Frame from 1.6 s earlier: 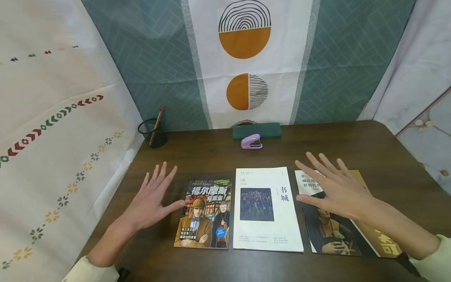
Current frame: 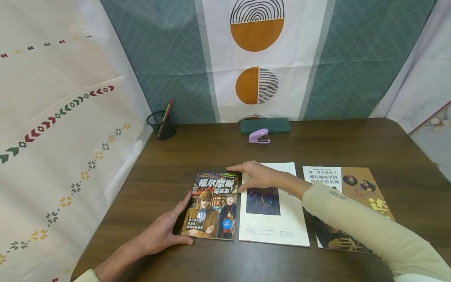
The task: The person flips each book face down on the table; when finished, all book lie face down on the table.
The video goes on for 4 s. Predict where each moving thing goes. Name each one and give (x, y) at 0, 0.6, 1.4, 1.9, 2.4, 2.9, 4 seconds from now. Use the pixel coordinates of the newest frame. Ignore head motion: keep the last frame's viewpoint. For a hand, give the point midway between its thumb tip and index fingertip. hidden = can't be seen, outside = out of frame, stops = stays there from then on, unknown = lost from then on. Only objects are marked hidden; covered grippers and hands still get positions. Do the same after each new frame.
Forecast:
small Sherlock Holmes book with black back cover: (211, 204) (213, 204) (211, 191) (208, 171) (208, 162) (206, 157) (216, 174)
left hand: (191, 215) (193, 216) (187, 196) (184, 176) (175, 159) (170, 150) (182, 182)
right hand: (230, 180) (229, 182) (229, 182) (229, 173) (230, 170) (238, 167) (245, 155)

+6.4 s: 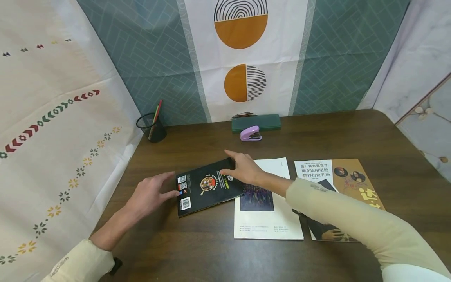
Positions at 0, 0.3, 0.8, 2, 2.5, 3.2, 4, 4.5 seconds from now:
small Sherlock Holmes book with black back cover: (207, 186) (207, 186) (207, 186) (207, 187) (206, 188) (203, 192) (203, 196) (205, 199)
left hand: (174, 183) (176, 182) (179, 180) (180, 187) (179, 193) (175, 206) (178, 218) (180, 223)
right hand: (220, 161) (220, 172) (226, 181) (230, 182) (230, 179) (226, 173) (223, 172) (222, 173)

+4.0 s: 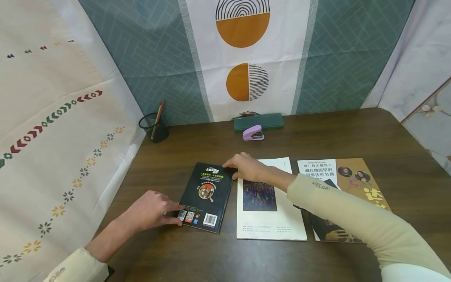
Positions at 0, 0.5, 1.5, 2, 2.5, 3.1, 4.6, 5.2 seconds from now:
white magazine with pale green back cover: (269, 197) (269, 197) (269, 197) (269, 197) (269, 197) (269, 197) (270, 189) (267, 172)
left hand: (181, 218) (183, 223) (182, 225) (180, 196) (206, 183) (237, 207) (245, 203) (232, 167)
right hand: (225, 172) (224, 173) (223, 174) (237, 162) (265, 163) (280, 166) (285, 168) (285, 167)

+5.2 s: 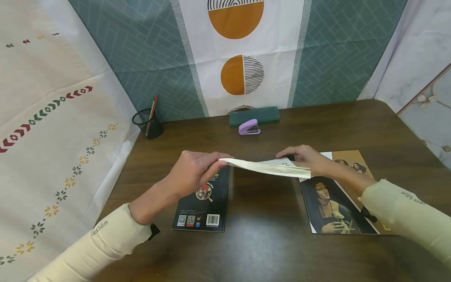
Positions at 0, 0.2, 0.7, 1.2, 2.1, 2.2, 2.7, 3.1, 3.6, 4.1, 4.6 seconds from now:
white magazine with pale green back cover: (263, 167) (256, 157) (249, 144) (247, 139) (251, 165) (251, 167) (253, 176) (253, 180) (254, 182) (254, 186) (254, 187)
left hand: (226, 163) (217, 151) (202, 135) (194, 146) (217, 204) (219, 208) (232, 219) (236, 221) (239, 228) (236, 230) (215, 187)
right hand: (282, 161) (281, 161) (287, 159) (296, 139) (276, 122) (273, 122) (262, 130) (259, 136) (257, 140) (255, 144) (265, 156)

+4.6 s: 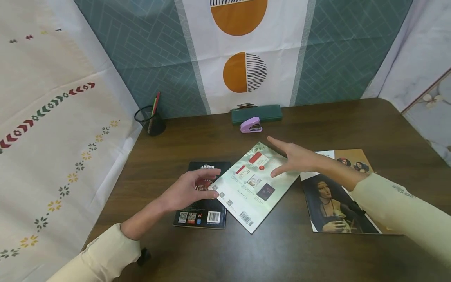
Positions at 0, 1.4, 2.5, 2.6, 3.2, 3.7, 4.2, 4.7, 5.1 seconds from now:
white magazine with pale green back cover: (255, 185) (256, 185) (255, 185) (256, 185) (255, 188) (255, 189) (258, 191) (260, 191) (263, 192)
left hand: (217, 185) (214, 181) (217, 187) (218, 188) (218, 195) (219, 204) (222, 209) (228, 216) (231, 218)
right hand: (267, 155) (290, 168) (290, 168) (290, 168) (288, 166) (285, 164) (284, 161) stops

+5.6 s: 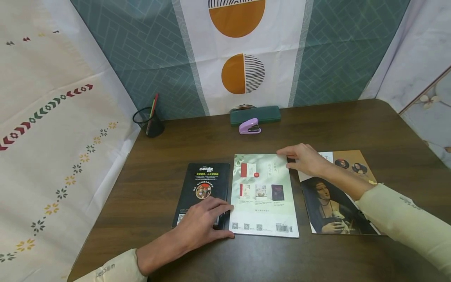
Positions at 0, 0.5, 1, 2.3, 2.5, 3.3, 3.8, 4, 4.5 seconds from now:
left hand: (232, 223) (234, 224) (234, 218) (303, 198) (315, 206) (326, 217) (323, 221) (321, 222) (321, 216)
right hand: (280, 160) (280, 159) (279, 156) (335, 147) (342, 148) (347, 155) (349, 157) (349, 157) (354, 163)

